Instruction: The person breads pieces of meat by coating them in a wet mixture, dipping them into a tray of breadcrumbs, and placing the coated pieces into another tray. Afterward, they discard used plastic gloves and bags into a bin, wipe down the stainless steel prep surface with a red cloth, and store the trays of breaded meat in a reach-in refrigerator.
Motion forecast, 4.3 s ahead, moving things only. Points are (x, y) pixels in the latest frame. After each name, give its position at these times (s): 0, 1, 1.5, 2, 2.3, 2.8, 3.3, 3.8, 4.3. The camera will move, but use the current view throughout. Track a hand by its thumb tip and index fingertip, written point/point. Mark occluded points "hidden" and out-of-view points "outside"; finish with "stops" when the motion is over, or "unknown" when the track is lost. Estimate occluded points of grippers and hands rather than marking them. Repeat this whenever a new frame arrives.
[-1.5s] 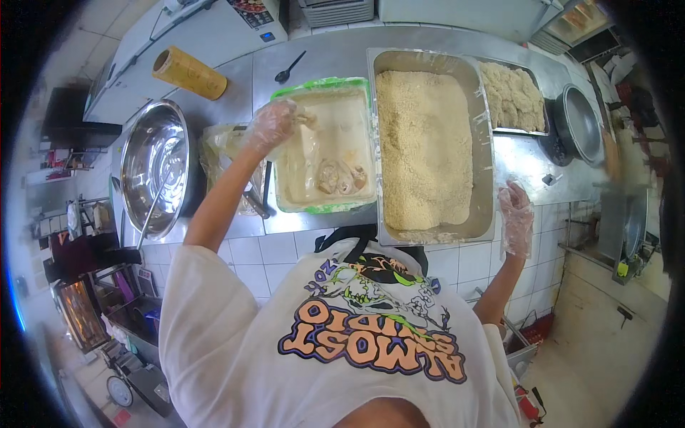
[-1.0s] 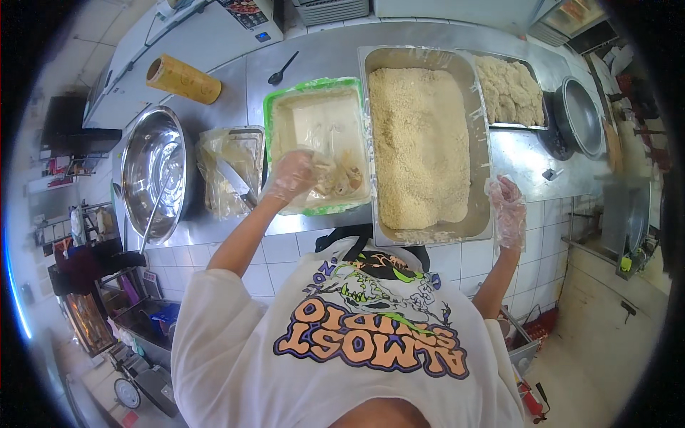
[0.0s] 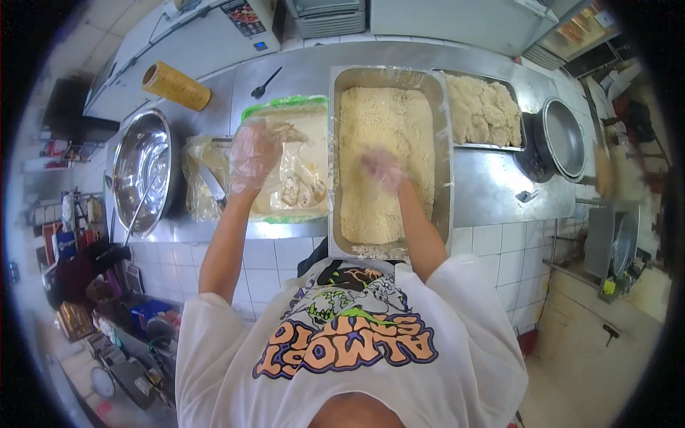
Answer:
piece of chicken: (286, 133) (383, 153) (383, 153) (383, 153) (383, 153) hidden hidden hidden hidden
left hand: (274, 140)/(266, 127) (330, 178)/(319, 171) (291, 195)/(283, 195) (292, 194)/(287, 194) (302, 194)/(292, 189) (285, 204)/(280, 198) (287, 199)/(277, 200) stops
right hand: (367, 162)/(361, 157) (406, 182)/(415, 174) (395, 218)/(402, 215) (364, 201)/(364, 209) (397, 184)/(380, 191) (380, 126)/(377, 112) (354, 186)/(357, 183) (372, 196)/(363, 207) (415, 159)/(414, 149)

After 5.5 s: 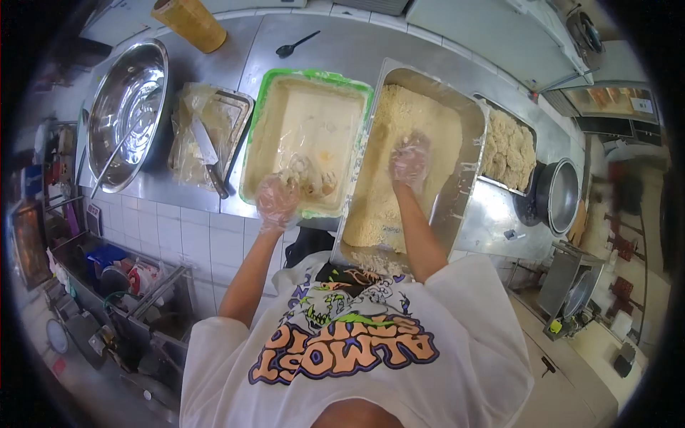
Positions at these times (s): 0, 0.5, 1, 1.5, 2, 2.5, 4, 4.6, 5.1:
piece of chicken: hidden hidden hidden hidden hidden (412, 186) (505, 161) (508, 150) hidden
left hand: (293, 180)/(282, 179) (293, 181)/(284, 180) (291, 186)/(283, 184) (293, 184)/(284, 183) (294, 182)/(284, 180) (291, 183)/(285, 176) (268, 176)/(253, 179) (286, 169)/(271, 155) (290, 162)/(291, 158)
right hand: (400, 151)/(411, 141) (409, 149)/(429, 137) (405, 170)/(425, 157) (416, 154)/(440, 144) (410, 169)/(428, 162) (409, 186)/(420, 178) (505, 167)/(509, 155) (503, 155)/(508, 143) (460, 209)/(469, 193)

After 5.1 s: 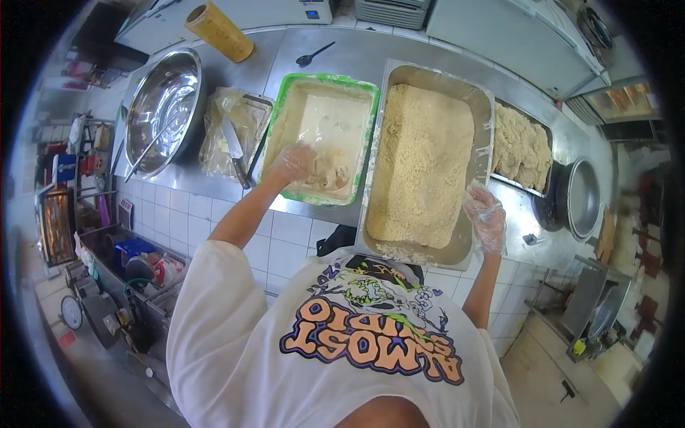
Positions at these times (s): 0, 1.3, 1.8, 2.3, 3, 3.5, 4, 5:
piece of chicken: (312, 169) (311, 149) (308, 139) (400, 129) (432, 141) (432, 141) (432, 141) hidden
left hand: (309, 160)/(310, 157) (314, 157)/(304, 149) (314, 144)/(294, 137) (429, 142)/(408, 137) (317, 149)/(310, 141) (316, 164)/(308, 158) stops
right hand: (467, 205)/(477, 190) (394, 221)/(390, 217) (431, 151)/(428, 145) (448, 199)/(448, 189) (394, 130)/(394, 117) (382, 211)/(379, 209) (434, 168)/(409, 170) (414, 222)/(412, 216)

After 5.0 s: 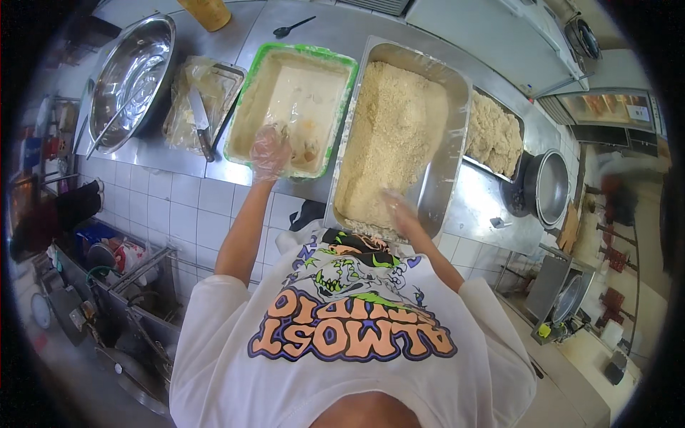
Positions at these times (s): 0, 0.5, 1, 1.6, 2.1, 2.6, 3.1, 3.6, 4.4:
right hand: (382, 199)/(379, 193) (357, 167)/(337, 171) (425, 117)/(416, 113) (352, 137)/(351, 128) (352, 170)/(342, 177) (397, 113)/(409, 107) (402, 124)/(419, 113) (387, 131)/(407, 122) (390, 120)/(411, 110)

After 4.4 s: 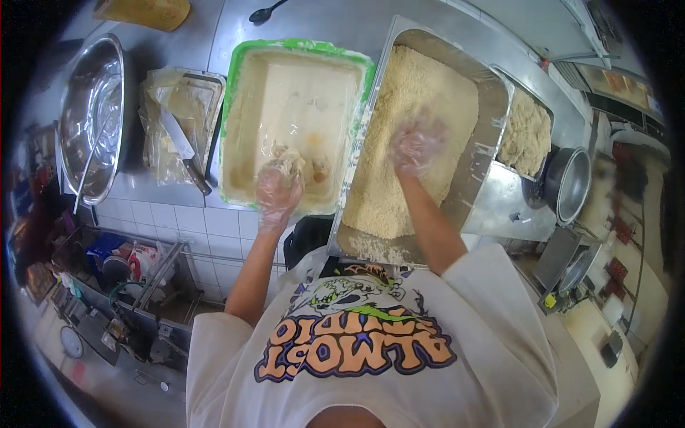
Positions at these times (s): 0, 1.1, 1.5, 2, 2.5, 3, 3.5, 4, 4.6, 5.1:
piece of chicken: hidden (418, 147) (446, 146) (436, 153) (523, 157) (530, 140) hidden hidden hidden hidden
piece of chicken: (302, 168) (302, 168) (302, 168) (302, 168) (302, 168) (302, 168) (302, 168) (298, 162) (293, 127) (288, 106)
left hand: (296, 171)/(292, 159) (303, 164)/(292, 157) (304, 159)/(293, 151) (289, 156)/(278, 150) (271, 152)/(255, 150) (269, 153)/(256, 154) (289, 159)/(283, 138) (294, 164)/(297, 154) (297, 133)/(297, 128) (276, 114)/(276, 107)
right hand: (409, 116)/(434, 105) (412, 165)/(422, 142) (442, 156)/(452, 136) (441, 159)/(453, 143) (522, 162)/(534, 151) (526, 135)/(533, 128) (493, 168)/(500, 154) (463, 208)/(476, 197) (457, 224)/(467, 212) (381, 208)/(378, 204)

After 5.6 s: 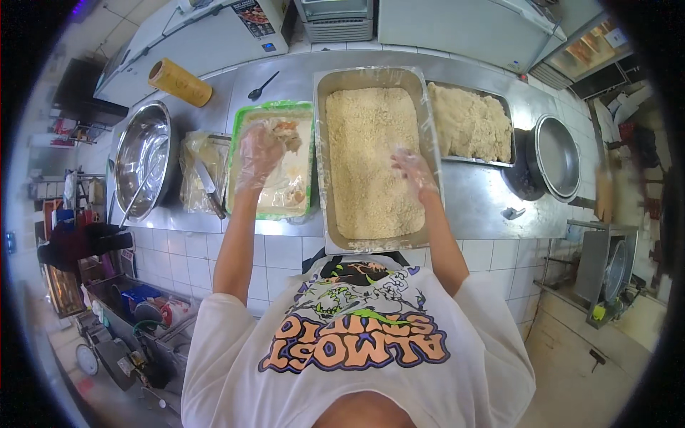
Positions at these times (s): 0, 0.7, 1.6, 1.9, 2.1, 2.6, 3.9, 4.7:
piece of chicken: (286, 134) (388, 159) (388, 159) (388, 159) hidden hidden hidden hidden
left hand: (283, 137)/(282, 125) (303, 172)/(294, 166) (285, 191)/(276, 187) (286, 193)/(277, 188) (283, 193)/(274, 188) (283, 194)/(275, 188) (288, 193)/(277, 192) (287, 201)/(280, 198)
right hand: (399, 155)/(399, 151) (366, 176)/(368, 163) (354, 204)/(354, 207) (375, 179)/(361, 187) (398, 145)/(394, 144) (411, 215)/(412, 206) (388, 149)/(388, 147) (407, 157)/(402, 135)

